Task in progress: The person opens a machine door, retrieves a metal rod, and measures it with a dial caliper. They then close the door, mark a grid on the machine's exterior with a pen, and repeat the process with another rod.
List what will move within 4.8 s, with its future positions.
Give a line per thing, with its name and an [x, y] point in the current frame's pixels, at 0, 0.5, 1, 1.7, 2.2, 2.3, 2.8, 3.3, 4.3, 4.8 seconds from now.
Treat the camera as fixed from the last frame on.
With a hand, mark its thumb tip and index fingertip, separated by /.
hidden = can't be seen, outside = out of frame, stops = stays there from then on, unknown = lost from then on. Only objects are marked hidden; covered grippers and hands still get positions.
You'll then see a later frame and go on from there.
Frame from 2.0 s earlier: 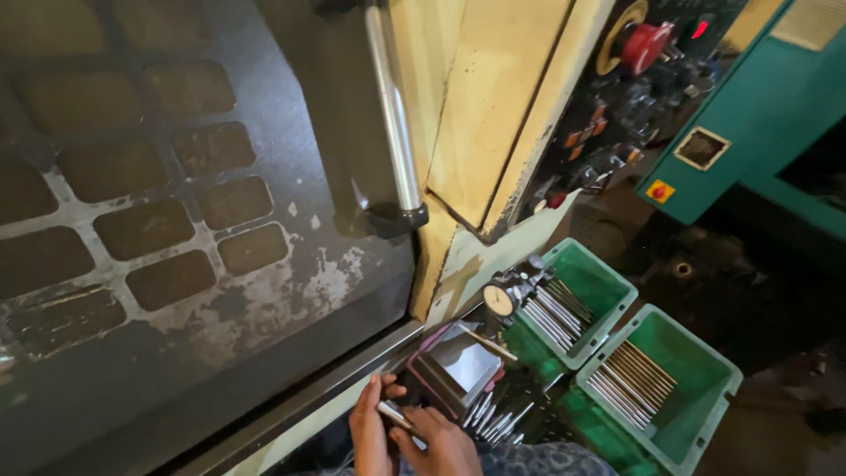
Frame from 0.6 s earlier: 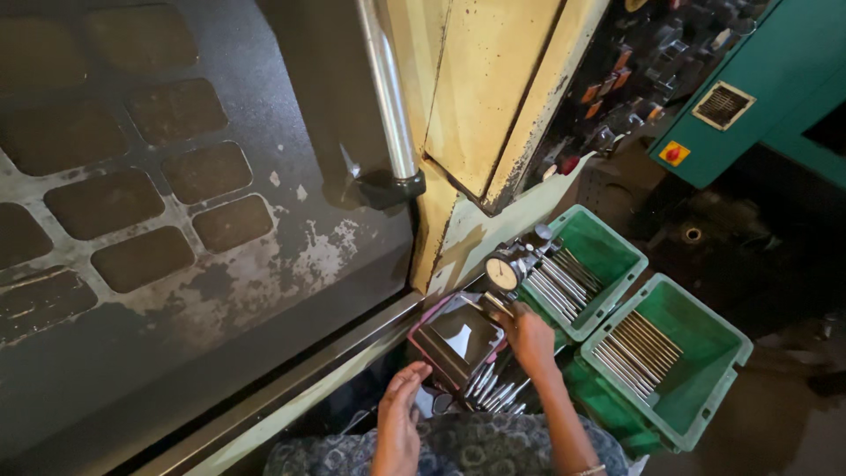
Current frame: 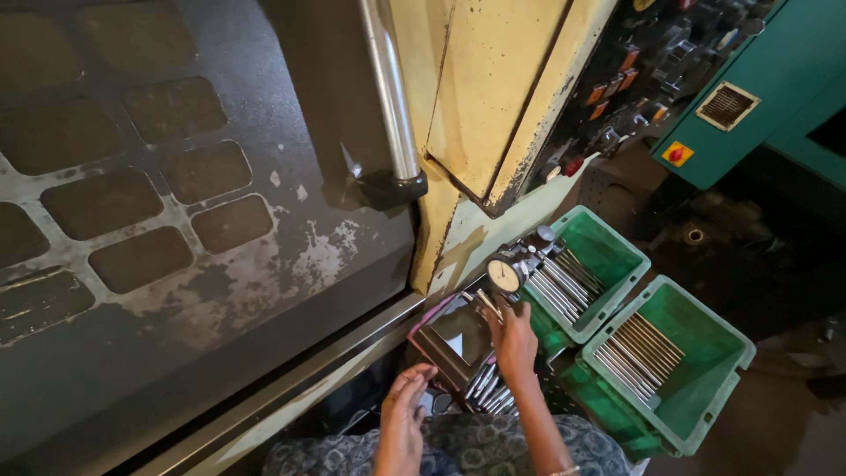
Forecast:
shiny steel rod: [492, 307] [493, 329] [481, 330] [478, 315] [479, 315] [475, 324] [478, 319] [481, 312] [483, 302] [566, 254]
left hand: [417, 379]/[426, 369] [406, 381]/[413, 373] [406, 379]/[412, 371] [412, 376]/[421, 370] [415, 375]/[425, 368] [411, 370]/[422, 364] [410, 365]/[419, 357] [410, 365]/[419, 359] [422, 357]/[431, 349] [453, 342]/[458, 338]
right hand: [490, 313]/[499, 297] [479, 338]/[482, 332] [468, 343]/[472, 337] [471, 319]/[476, 316] [470, 322]/[478, 317] [469, 332]/[476, 328] [472, 326]/[478, 323] [472, 317]/[478, 313] [486, 315]/[488, 308] [560, 264]/[565, 256]

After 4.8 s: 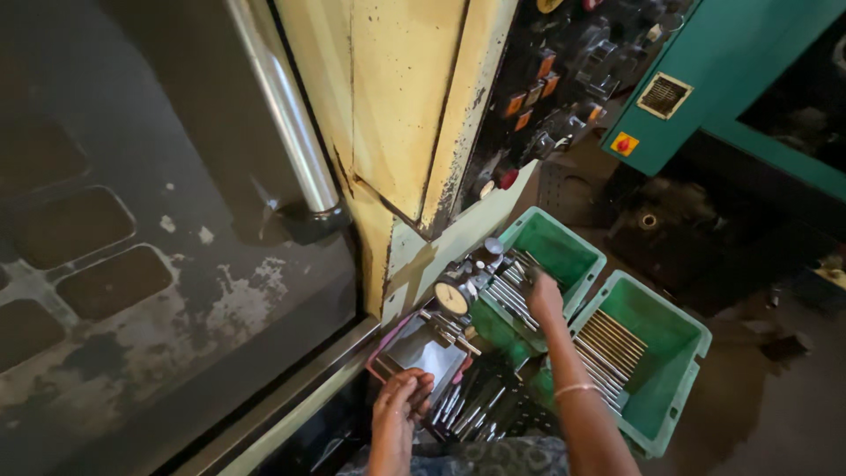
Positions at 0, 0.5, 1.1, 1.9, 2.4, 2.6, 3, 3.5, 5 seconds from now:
shiny steel rod: hidden hidden hidden [455, 431] [399, 358] [313, 278] [157, 216] [156, 219] [156, 225]
left hand: [410, 382]/[416, 375] [486, 406]/[484, 401] [491, 405]/[489, 401] [462, 441]/[456, 411] [289, 342]/[255, 303] [85, 233]/outside [43, 215]/outside [34, 215]/outside [44, 217]/outside
right hand: [520, 277]/[524, 269] [517, 282]/[517, 273] [509, 381]/[516, 394] [476, 384]/[455, 388] [372, 354]/[360, 336] [279, 263]/[273, 235] [119, 203]/[109, 156] [123, 206]/[116, 163] [125, 208]/[115, 171]

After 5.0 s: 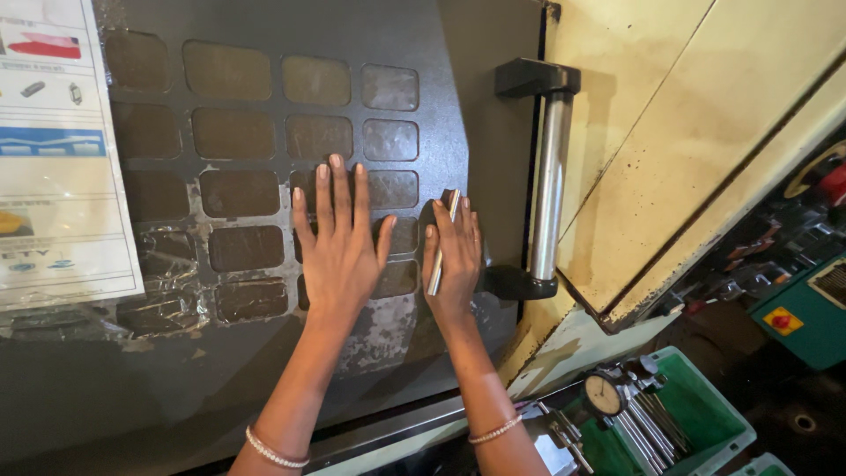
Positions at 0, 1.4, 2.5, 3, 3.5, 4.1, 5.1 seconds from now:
shiny steel rod: [443, 243] [444, 243] [443, 248] [444, 250] [443, 262] stops
left hand: [390, 217]/[356, 168] [390, 216]/[355, 167] [391, 219]/[356, 168] [389, 222]/[357, 174] [403, 252]/[379, 205] stops
right hand: [433, 227]/[437, 203] [433, 228]/[437, 204] [435, 231]/[438, 207] [435, 235]/[439, 209] [435, 246]/[437, 222] [428, 253]/[441, 225] [431, 252]/[436, 228]

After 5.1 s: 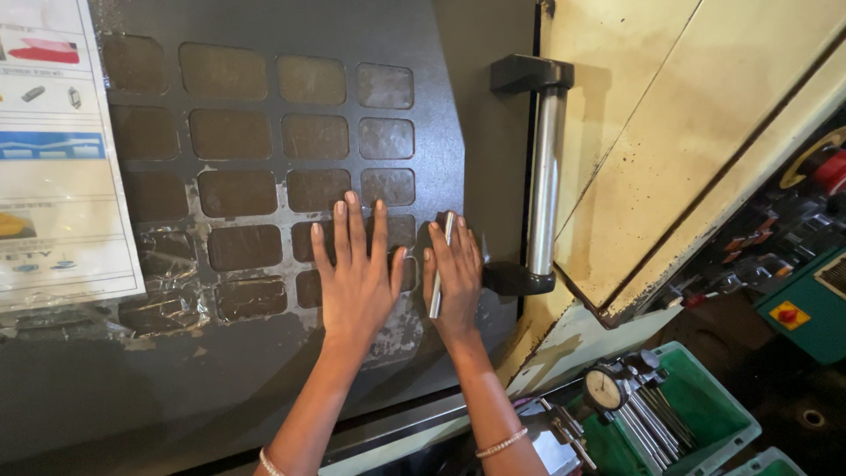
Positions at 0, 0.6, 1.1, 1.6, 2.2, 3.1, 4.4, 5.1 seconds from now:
shiny steel rod: [442, 264] [458, 268] [453, 269] [443, 281] [454, 271] stops
right hand: [429, 249]/[434, 225] [448, 255]/[458, 228] [441, 253]/[447, 231] [435, 270]/[432, 250] [441, 252]/[446, 233] stops

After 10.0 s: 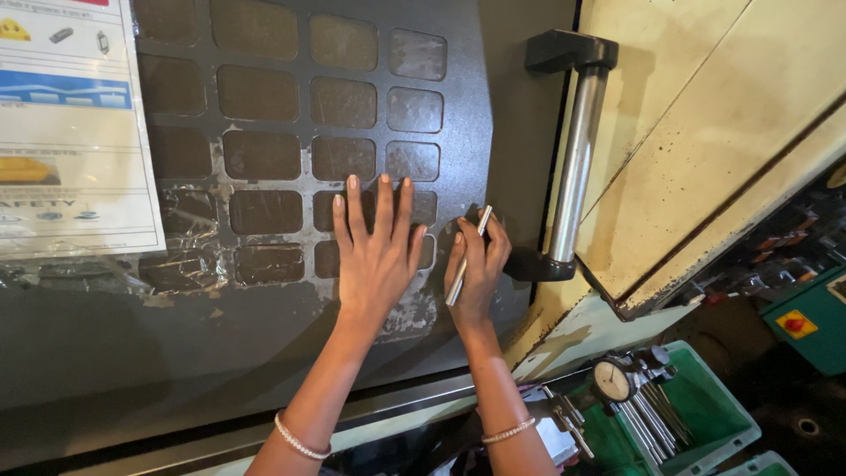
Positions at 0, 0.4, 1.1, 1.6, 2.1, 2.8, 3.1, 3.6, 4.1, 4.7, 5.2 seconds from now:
shiny steel rod: [469, 255] [469, 256] [469, 256] [469, 256] [468, 256] [469, 255] [472, 245] [459, 269] [496, 374] [582, 405] [590, 431]
left hand: [422, 228]/[406, 181] [422, 227]/[404, 182] [421, 230]/[402, 184] [421, 230]/[402, 186] [420, 230]/[399, 185] [420, 231]/[401, 185] [421, 230]/[400, 184] [419, 229]/[400, 183] [427, 234]/[413, 185] [608, 199]/[593, 199] [603, 200]/[589, 206]
right hand: [459, 236]/[462, 221] [460, 236]/[464, 221] [459, 237]/[462, 221] [460, 237]/[462, 221] [458, 237]/[461, 221] [458, 235]/[462, 219] [462, 228]/[472, 200] [450, 258]/[451, 227] [481, 349]/[485, 347] [587, 382]/[566, 380] [595, 407]/[577, 402]

